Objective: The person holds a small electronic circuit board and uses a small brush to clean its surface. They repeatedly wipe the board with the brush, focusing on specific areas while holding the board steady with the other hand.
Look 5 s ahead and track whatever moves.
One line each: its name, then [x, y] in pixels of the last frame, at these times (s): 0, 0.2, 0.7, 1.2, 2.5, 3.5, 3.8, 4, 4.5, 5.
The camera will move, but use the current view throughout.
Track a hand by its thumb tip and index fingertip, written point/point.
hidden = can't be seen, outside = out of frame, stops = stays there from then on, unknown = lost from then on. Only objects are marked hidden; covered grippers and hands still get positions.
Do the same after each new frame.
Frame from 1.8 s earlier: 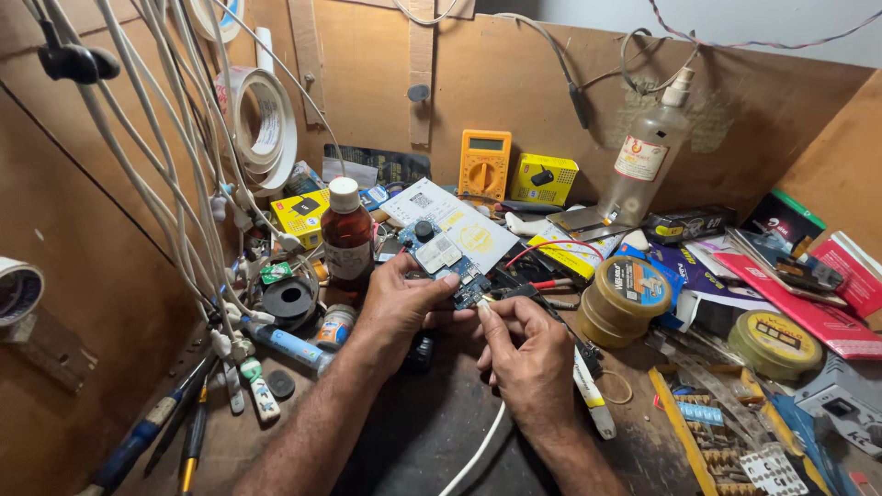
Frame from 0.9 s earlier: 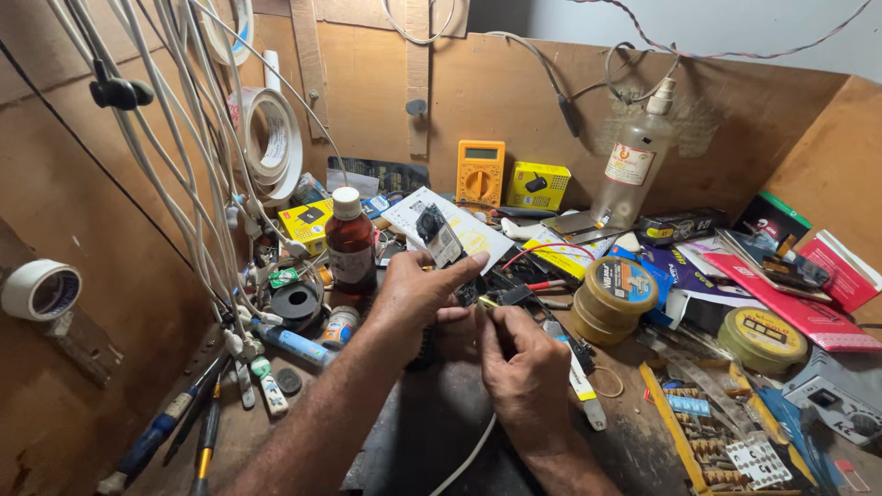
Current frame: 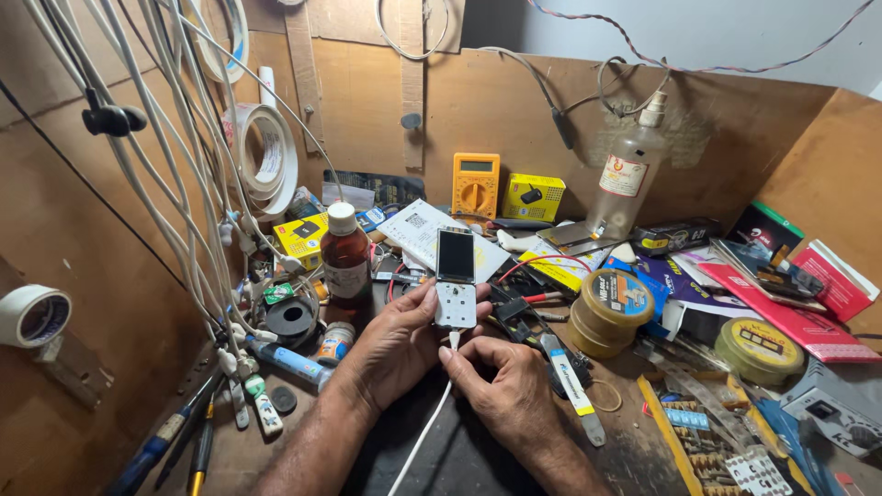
white charging cable: [431, 420] [432, 420] [432, 422] [431, 424] [433, 423] [436, 424] [441, 426] [443, 425] [440, 431] [434, 443]
left hand: [434, 288]/[466, 278] [434, 289]/[467, 278] [433, 290]/[465, 283] [433, 291]/[465, 282] [435, 291]/[464, 287] [456, 290]/[472, 286] [444, 291]/[450, 284] [446, 301]/[446, 287] [469, 321]/[464, 309] [469, 314]/[461, 309]
right hand: [446, 357]/[456, 370] [449, 357]/[456, 369] [448, 358]/[455, 371] [447, 358]/[457, 373] [454, 354]/[464, 371] [459, 347]/[457, 356] stops

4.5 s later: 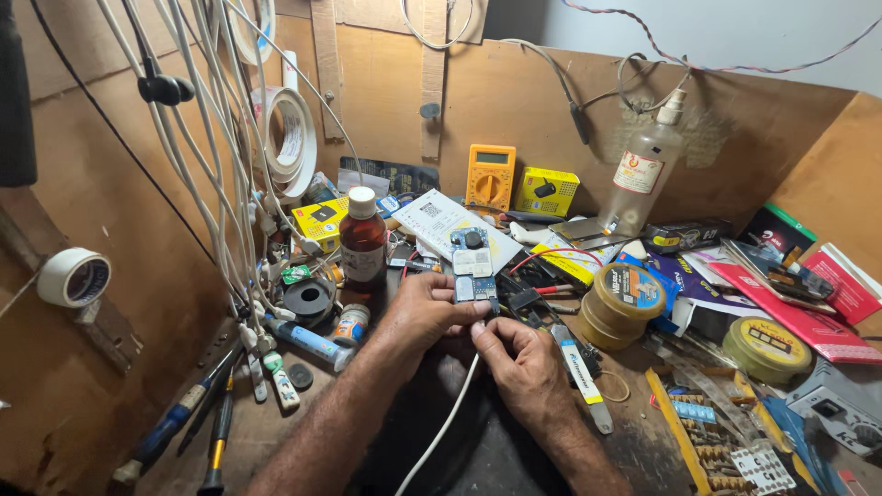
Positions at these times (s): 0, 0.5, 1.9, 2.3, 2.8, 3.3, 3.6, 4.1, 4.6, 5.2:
blue phone circuit board: [474, 271] [469, 271] [450, 232] [393, 210] [382, 249] [388, 260] [438, 294] [506, 325] [489, 330] [482, 339]
white charging cable: [453, 411] [445, 426] outside outside outside outside [336, 406] stops
small silver metal shield cover: [471, 262] [466, 261] [446, 220] [388, 198] [377, 236] [384, 249] [435, 282] [505, 312] [486, 319] [478, 328]
left hand: [484, 307]/[478, 297] [482, 301]/[474, 297] [467, 268]/[461, 269] [412, 253]/[400, 258] [396, 293]/[390, 279] [404, 305]/[398, 290] [449, 340]/[441, 320] [477, 310]/[477, 328] [459, 298]/[479, 277] [460, 305]/[478, 299]
right hand: [477, 329]/[481, 357] [476, 327]/[469, 351] [475, 334]/[461, 349] [397, 301]/[397, 310] [378, 319]/[381, 304] [378, 331]/[398, 303] [491, 302]/[480, 315] [525, 322]/[510, 330] [509, 326]/[486, 335] [496, 336]/[497, 322]

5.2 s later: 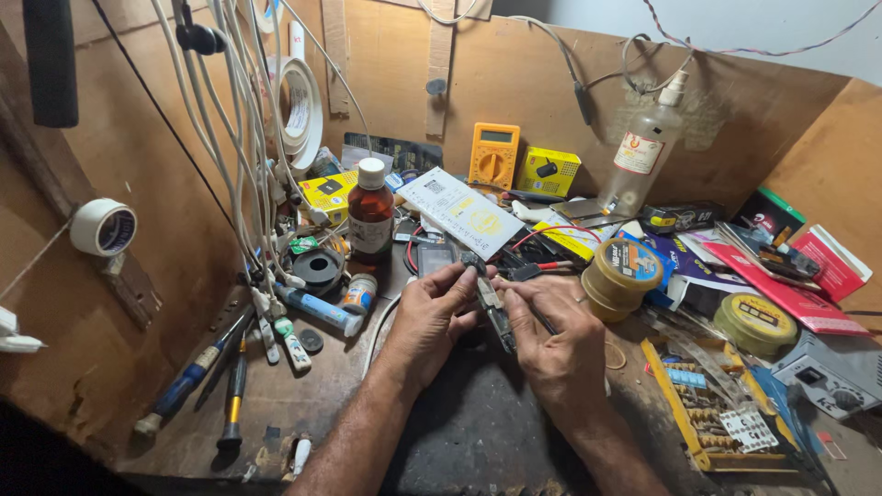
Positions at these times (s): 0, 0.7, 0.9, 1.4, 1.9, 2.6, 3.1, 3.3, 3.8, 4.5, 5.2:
right hand: [508, 298]/[508, 285] [493, 314]/[491, 300] [493, 315]/[490, 300] [490, 316]/[496, 307] [487, 318]/[496, 310] [489, 310]/[492, 303] [489, 310]/[485, 282] [492, 318]/[489, 288] [495, 324]/[491, 292] [498, 322]/[492, 290] [500, 318]/[492, 289]

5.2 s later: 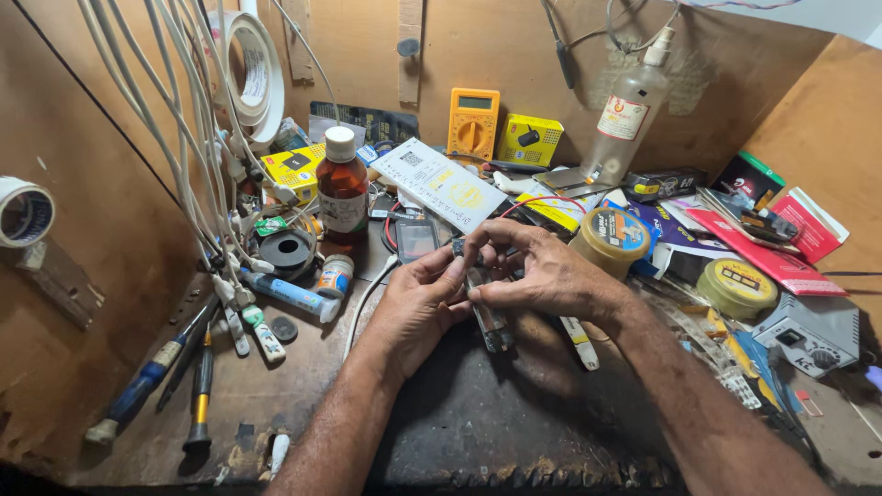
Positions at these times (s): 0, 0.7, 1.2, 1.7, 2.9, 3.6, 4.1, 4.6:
small silver metal shield cover: [477, 278] [465, 283] [466, 284] [469, 284] [536, 268] stops
left hand: [460, 260]/[480, 246] [445, 256]/[473, 249] [443, 258]/[468, 248] [448, 261]/[469, 248] [444, 256]/[473, 255] [442, 256]/[471, 260] [473, 273]/[469, 271] [470, 298]/[458, 283]
right hand: [482, 299]/[472, 268] [495, 260]/[483, 261] [489, 259]/[483, 257] [486, 253]/[482, 266] [552, 254]/[558, 244] [558, 259]/[561, 252] [563, 266]/[568, 266] [557, 268]/[566, 266]

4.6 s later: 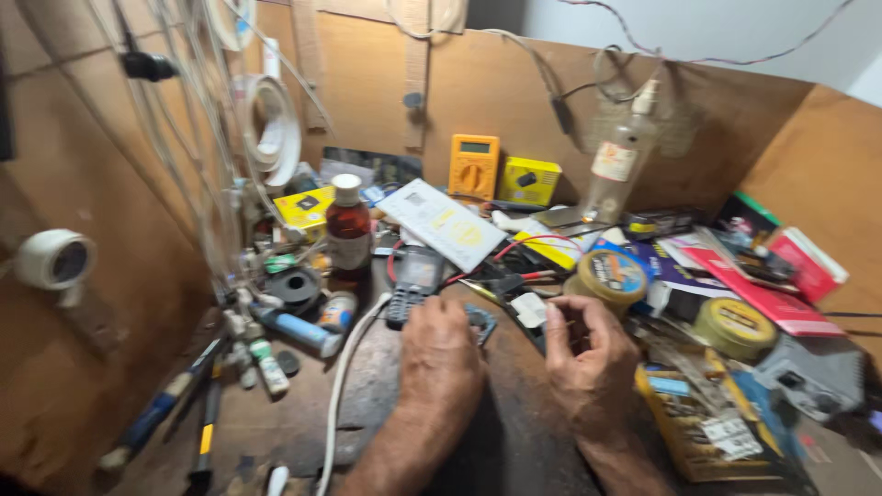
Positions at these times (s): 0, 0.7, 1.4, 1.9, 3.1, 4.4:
blue phone circuit board: [477, 331] [438, 365] [438, 365] [438, 365] [456, 338] [457, 339]
small brush with white and green handle: [267, 365] [267, 365] [236, 330] hidden [481, 335] [485, 337]
left hand: [471, 332]/[460, 318] [413, 358]/[413, 336] [236, 369]/[224, 357] [263, 411]/[235, 358] [454, 363]/[413, 295] [452, 363]/[414, 299]
right hand: [552, 306]/[561, 303] [536, 320]/[545, 308] [371, 370]/[374, 337] [393, 373]/[395, 358] [484, 347]/[479, 324] [487, 345]/[482, 325]

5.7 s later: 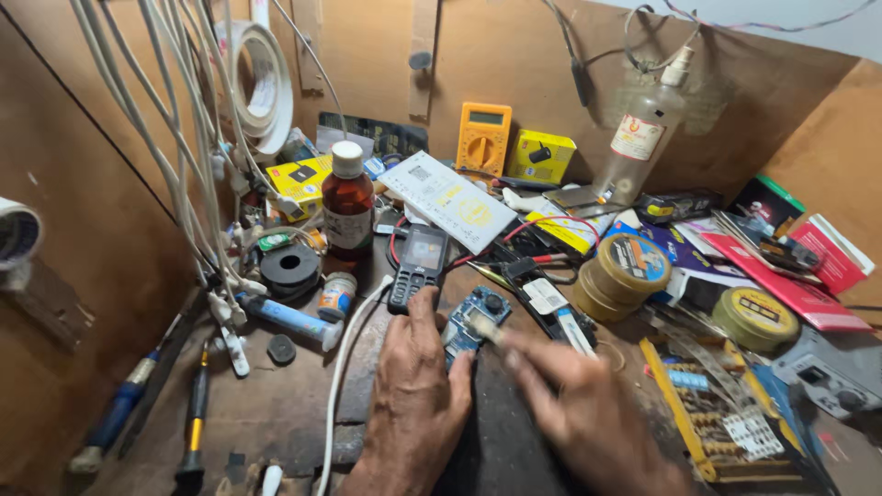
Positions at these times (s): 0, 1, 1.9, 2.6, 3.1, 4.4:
blue phone circuit board: [473, 325] [471, 299] [469, 300] [468, 300] [465, 302] [462, 311]
small brush with white and green handle: [504, 342] [502, 324] [494, 321] [486, 327] [500, 311] [481, 297]
left hand: [466, 356]/[432, 287] [453, 332]/[430, 276] [452, 328]/[427, 269] [449, 328]/[426, 270] [454, 332]/[426, 270] [452, 335]/[426, 279]
right hand: [517, 366]/[506, 341] [501, 344]/[489, 305] [496, 343]/[480, 305] [492, 350]/[483, 320] [501, 330]/[492, 297] [485, 317]/[473, 282]

